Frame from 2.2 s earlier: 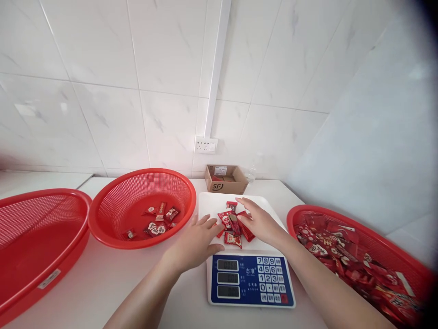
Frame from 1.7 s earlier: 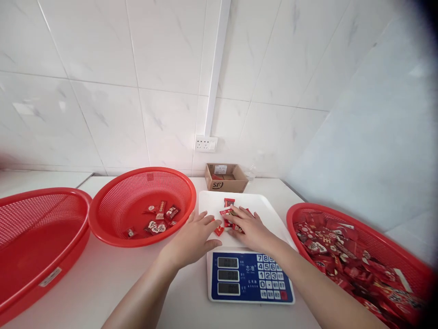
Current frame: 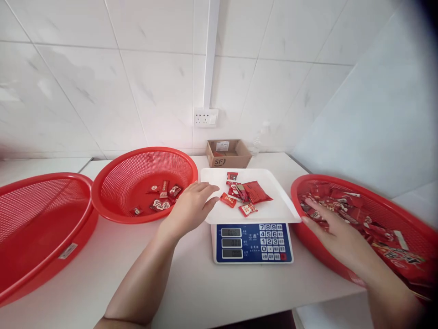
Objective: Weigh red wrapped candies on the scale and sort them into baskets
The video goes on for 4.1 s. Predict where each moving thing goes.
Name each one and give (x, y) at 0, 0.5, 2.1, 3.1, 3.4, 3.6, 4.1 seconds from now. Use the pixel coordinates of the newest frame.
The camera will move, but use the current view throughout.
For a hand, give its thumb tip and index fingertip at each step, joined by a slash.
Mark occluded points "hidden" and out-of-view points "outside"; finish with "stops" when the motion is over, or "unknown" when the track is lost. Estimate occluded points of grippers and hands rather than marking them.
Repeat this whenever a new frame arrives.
red plastic basket: (144, 184) (144, 184) hidden outside stops
red plastic basket: (41, 230) (41, 230) (41, 230) (142, 203) (154, 199) (149, 191) (149, 191)
right hand: (305, 215)/(304, 200) (314, 227)/(310, 218) unknown

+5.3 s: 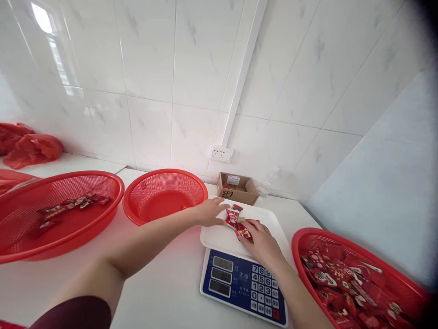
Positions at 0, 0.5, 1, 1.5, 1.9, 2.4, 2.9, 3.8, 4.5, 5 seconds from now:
handful of red wrapped candies: (239, 225) (249, 227) (249, 224) (206, 196) (182, 211) (176, 208) stops
left hand: (226, 224)/(229, 207) (243, 232)/(242, 219) (248, 230)/(246, 228) (207, 191)/(208, 186) (184, 204)/(186, 200) (187, 222)/(195, 209) (233, 241)/(238, 225) (254, 262)/(258, 245) (228, 232)/(233, 226) (231, 231)/(229, 222)
right hand: (242, 234)/(240, 223) (255, 234)/(253, 228) (252, 226)/(246, 221) (206, 190)/(206, 187) (190, 189)/(190, 188) (294, 229)/(290, 219) (323, 295)/(308, 267) (293, 239)/(286, 225) (319, 291)/(302, 251) (350, 287)/(325, 264)

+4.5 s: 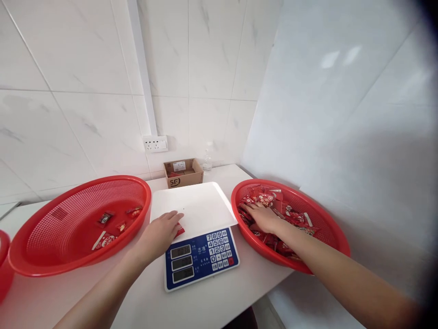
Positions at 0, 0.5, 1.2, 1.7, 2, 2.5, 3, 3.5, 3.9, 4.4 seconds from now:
bright red candy packet: (179, 231) (176, 229) (181, 222) (177, 221) (180, 219) (179, 219) (174, 220) stops
dark red candy with white label: hidden (260, 205) (212, 205) (196, 218) stops
red patterned candy packet: hidden hidden hidden hidden (257, 212) (218, 200) (191, 203) stops
left hand: (176, 224)/(182, 214) (178, 221)/(177, 213) (178, 217)/(178, 211) (166, 218)/(180, 214) (173, 217)/(184, 211) (181, 230)/(188, 228) (174, 230)/(180, 229) (177, 230)/(183, 227) stops
right hand: (254, 227)/(240, 204) (268, 213)/(254, 206) (217, 204)/(211, 205) (259, 218)/(250, 215) (259, 221)/(252, 217) (216, 198)/(217, 199) (207, 201)/(204, 197) (267, 224)/(262, 220) (266, 226)/(260, 219) (271, 219)/(263, 220)

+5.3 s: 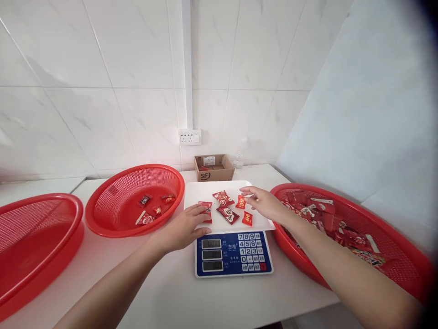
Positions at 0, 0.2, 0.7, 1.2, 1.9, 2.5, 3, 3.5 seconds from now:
small orange-red candy: (241, 202) (238, 204) (232, 204) stops
large dark red square packet: hidden hidden hidden hidden (298, 231) (256, 201) (221, 212) (218, 209)
left hand: (209, 230)/(214, 220) (209, 232)/(214, 222) (204, 236)/(209, 223) (165, 235)/(169, 222) (195, 243)/(200, 225) (211, 226)/(215, 214) (217, 227)/(219, 207) (216, 220)/(217, 201)
right hand: (245, 198)/(238, 191) (242, 201)/(235, 194) (238, 211)/(231, 198) (292, 218)/(288, 210) (296, 238)/(294, 228) (253, 195)/(251, 189) (228, 211)/(219, 197) (238, 208)/(231, 196)

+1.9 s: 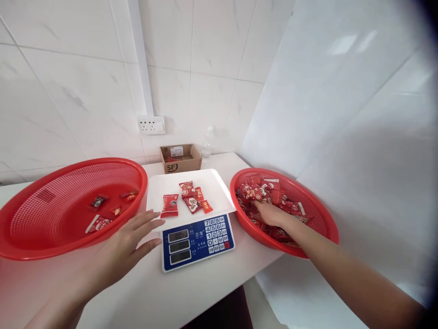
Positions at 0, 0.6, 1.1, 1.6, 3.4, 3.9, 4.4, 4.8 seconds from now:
bright red candy packet: (170, 205) (172, 207) (173, 206) (174, 205) (168, 205) (168, 205) (172, 200) (145, 208)
large dark red square packet: (255, 209) (220, 188) (188, 204) (185, 202) (183, 201) (183, 201) (183, 202) (178, 199)
left hand: (158, 242)/(164, 222) (174, 220)/(179, 208) (182, 220)/(185, 200) (181, 213)/(183, 193) unknown
right hand: (253, 215)/(251, 208) (215, 183)/(214, 178) (194, 202)/(185, 189) (203, 197)/(197, 187) (245, 218)/(243, 208) (238, 214)/(236, 205) (184, 212)/(180, 195) (185, 210)/(177, 200)

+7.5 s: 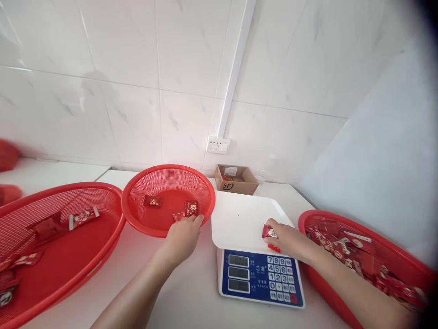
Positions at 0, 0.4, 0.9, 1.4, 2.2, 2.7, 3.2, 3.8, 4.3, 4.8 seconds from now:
dark red candy with white label: (270, 232) (257, 216) (180, 198) stops
small orange-red candy: (274, 248) (259, 231) (189, 205) stops
red and white wrapped candy: hidden hidden hidden hidden (322, 253) (335, 260) (294, 225) (257, 217) (249, 219) (240, 221)
bunch of red snack packets: hidden hidden hidden hidden hidden hidden hidden (327, 255) (355, 252) (275, 228)
left hand: (198, 228)/(202, 220) (198, 229)/(202, 221) (192, 226)/(197, 216) (226, 229)/(224, 217) (257, 246)/(258, 233) (252, 243)/(252, 231) (272, 246)/(274, 226) (269, 242)/(265, 233) (266, 233)/(260, 217) (252, 208)/(254, 206)
right hand: (267, 237)/(266, 232) (249, 218)/(250, 213) (228, 203)/(227, 189) (351, 257)/(339, 241) (317, 272)/(311, 242) (338, 258)/(329, 253) (306, 214)/(293, 206) (316, 262)/(303, 252) (337, 236)/(328, 230) (266, 221)/(261, 219)

